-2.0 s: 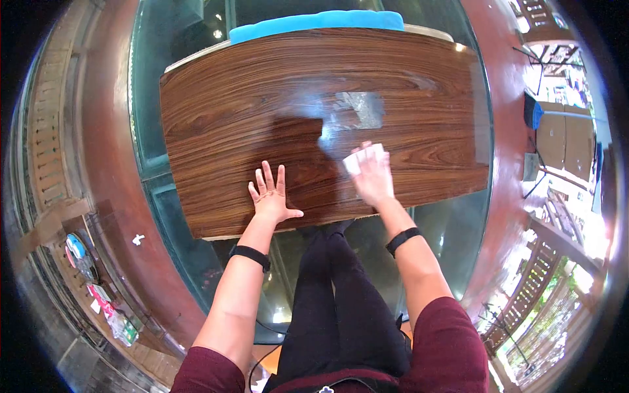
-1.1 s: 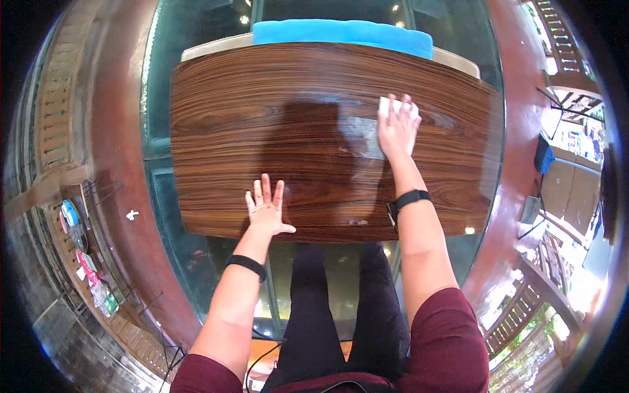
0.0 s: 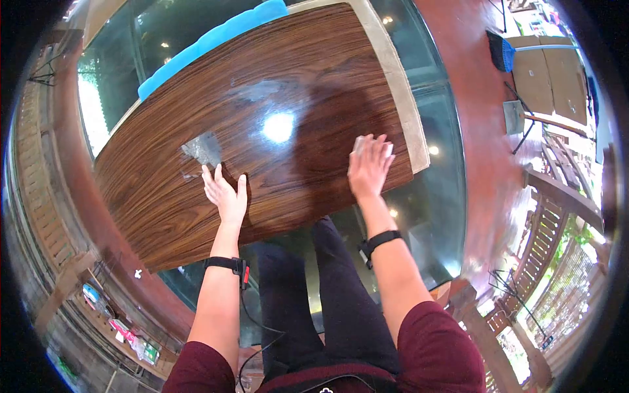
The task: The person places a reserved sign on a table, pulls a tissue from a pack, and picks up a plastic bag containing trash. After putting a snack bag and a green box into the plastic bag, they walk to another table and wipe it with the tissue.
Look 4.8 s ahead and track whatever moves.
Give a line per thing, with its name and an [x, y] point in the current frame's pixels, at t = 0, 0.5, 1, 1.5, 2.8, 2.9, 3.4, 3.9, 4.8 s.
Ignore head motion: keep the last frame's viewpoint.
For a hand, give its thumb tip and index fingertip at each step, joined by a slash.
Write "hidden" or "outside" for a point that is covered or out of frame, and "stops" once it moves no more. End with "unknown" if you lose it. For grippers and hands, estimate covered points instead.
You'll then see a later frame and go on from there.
white tissue: [371, 151] [393, 154] [295, 142] [371, 119] [228, 89] [229, 86] [184, 99] [305, 32] [329, 64]
left hand: [243, 176]/[216, 164] [243, 166]/[219, 155] [236, 154]/[219, 142] [237, 154]/[218, 143] [215, 177]/[180, 158] [217, 179]/[182, 158] [216, 177]/[185, 161] [209, 157]/[181, 149] [263, 124]/[230, 114]
right hand: [354, 154]/[371, 135] [379, 164]/[388, 143] [279, 164]/[276, 136] [358, 122]/[373, 103] [222, 104]/[218, 80] [219, 100]/[219, 76] [180, 119]/[172, 104] [290, 44]/[297, 24] [311, 81]/[314, 57]

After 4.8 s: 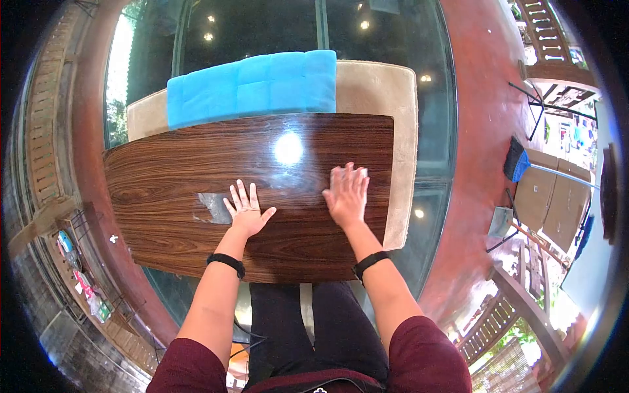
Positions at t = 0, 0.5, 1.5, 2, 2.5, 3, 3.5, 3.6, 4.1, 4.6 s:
white tissue: [348, 180] [319, 129] [261, 169] [201, 192] [148, 152] [165, 150] [114, 163] [111, 163] [102, 169] [114, 196]
left hand: [275, 209]/[249, 184] [266, 216]/[249, 186] [197, 231]/[193, 206] [172, 223]/[161, 203] [136, 220]/[119, 209] [132, 220]/[119, 209] [129, 220]/[112, 209] [128, 221]/[112, 209] [129, 235]/[115, 220] [128, 234]/[115, 222]
right hand: [326, 190]/[338, 167] [294, 130]/[311, 110] [246, 173]/[256, 152] [188, 204]/[187, 183] [137, 159]/[144, 141] [158, 153]/[164, 136] [110, 174]/[110, 156] [108, 175]/[107, 157] [99, 182]/[98, 164] [114, 213]/[110, 199]

